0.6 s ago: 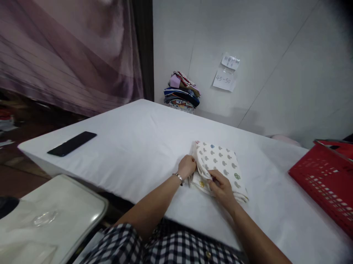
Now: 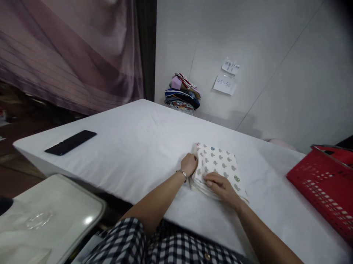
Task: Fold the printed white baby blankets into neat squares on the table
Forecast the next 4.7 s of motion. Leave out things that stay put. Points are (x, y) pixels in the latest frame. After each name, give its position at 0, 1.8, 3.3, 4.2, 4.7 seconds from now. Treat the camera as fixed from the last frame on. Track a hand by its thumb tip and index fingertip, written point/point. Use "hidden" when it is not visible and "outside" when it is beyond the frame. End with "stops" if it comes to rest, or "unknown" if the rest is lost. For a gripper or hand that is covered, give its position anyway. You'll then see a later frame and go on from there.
right hand: (210, 182)/(205, 180) (229, 158)/(234, 154) (200, 158)/(200, 150) (200, 185)/(197, 173) (198, 187)/(194, 174)

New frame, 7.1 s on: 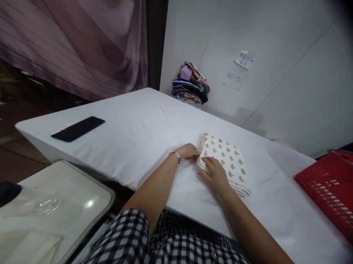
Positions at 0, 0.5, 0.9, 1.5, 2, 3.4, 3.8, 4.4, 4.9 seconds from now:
left hand: (200, 155)/(197, 158) (206, 161)/(195, 161) (209, 164)/(198, 164) (202, 164)/(195, 163) (201, 162)/(199, 163) (208, 161)/(201, 160) (209, 157)/(202, 153) (217, 170)/(214, 172) (217, 173)/(213, 172)
right hand: (202, 167)/(202, 160) (215, 158)/(217, 166) (217, 159)/(220, 168) (208, 164)/(203, 160) (210, 163)/(202, 158) (249, 190)/(242, 180) (241, 183)/(236, 177) (241, 184)/(234, 181) (239, 184)/(233, 181)

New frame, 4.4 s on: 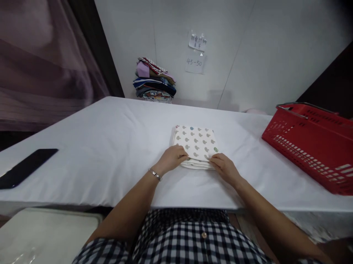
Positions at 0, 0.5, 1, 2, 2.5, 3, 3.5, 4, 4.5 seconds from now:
left hand: (189, 157)/(188, 160) (189, 160)/(187, 160) (190, 165)/(187, 163) (187, 164)/(189, 162) (189, 168)/(190, 165) (188, 166)/(190, 166) (188, 166)/(189, 167) (190, 155)/(189, 146) (187, 154)/(185, 146)
right hand: (211, 162)/(207, 161) (210, 161)/(206, 161) (210, 168)/(207, 163) (214, 165)/(208, 161) (213, 170)/(209, 164) (216, 167)/(210, 164) (205, 171)/(201, 157) (199, 175)/(193, 161) (205, 155)/(205, 145)

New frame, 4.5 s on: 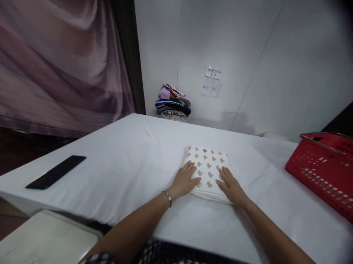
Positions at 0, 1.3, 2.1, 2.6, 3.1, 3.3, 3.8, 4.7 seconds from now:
folded white printed baby blanket: (207, 172) (219, 172) (218, 171) (219, 171) (219, 172) (218, 172) (216, 173) (218, 171)
left hand: (199, 178)/(197, 168) (195, 159)/(195, 162) (192, 158)/(194, 157) (192, 154)/(193, 154) (192, 154)/(193, 155) (193, 154)/(194, 154) (189, 153)/(190, 154) (190, 153)/(193, 151)
right hand: (218, 182)/(218, 170) (199, 165)/(201, 164) (199, 171)/(198, 165) (202, 168)/(200, 164) (204, 161)/(203, 160) (215, 148)/(215, 146) (212, 151)/(214, 147) (198, 162)/(197, 156)

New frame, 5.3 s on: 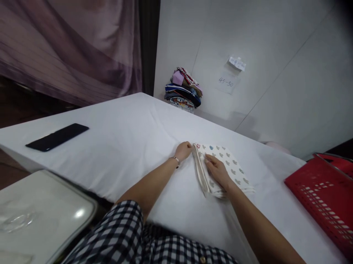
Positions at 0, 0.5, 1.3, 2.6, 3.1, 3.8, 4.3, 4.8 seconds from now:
left hand: (193, 149)/(193, 149) (198, 161)/(198, 163) (200, 163)/(198, 165) (201, 158)/(199, 159) (200, 159)/(198, 159) (199, 158)/(198, 162) (199, 157)/(197, 161) (198, 156)/(198, 154)
right hand: (206, 160)/(203, 155) (207, 167)/(205, 159) stops

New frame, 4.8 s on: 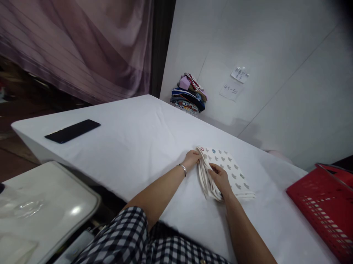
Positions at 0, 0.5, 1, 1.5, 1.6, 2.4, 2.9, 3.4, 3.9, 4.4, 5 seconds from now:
folded white printed baby blanket: (223, 172) (223, 172) (223, 172) (222, 172) (222, 172) (219, 172) (217, 171) (220, 173) (219, 172) (216, 162) (219, 162)
left hand: (201, 158)/(201, 156) (200, 153)/(198, 150) (198, 152)/(196, 149) (194, 149)/(195, 146) (196, 148)/(198, 146) (201, 155)/(203, 155) (213, 174)/(215, 168) (209, 159)/(209, 153) (199, 152)/(197, 146) (200, 155)/(196, 148) (230, 189)/(229, 187)
right hand: (209, 170)/(207, 164) (206, 172)/(204, 165) (203, 174)/(202, 170) (203, 182)/(201, 171) (202, 182)/(201, 171) (219, 178)/(221, 170) (229, 180)/(229, 172) (243, 181)/(244, 178) (243, 173)/(243, 168) (244, 166)/(241, 163) (242, 182)/(241, 188)

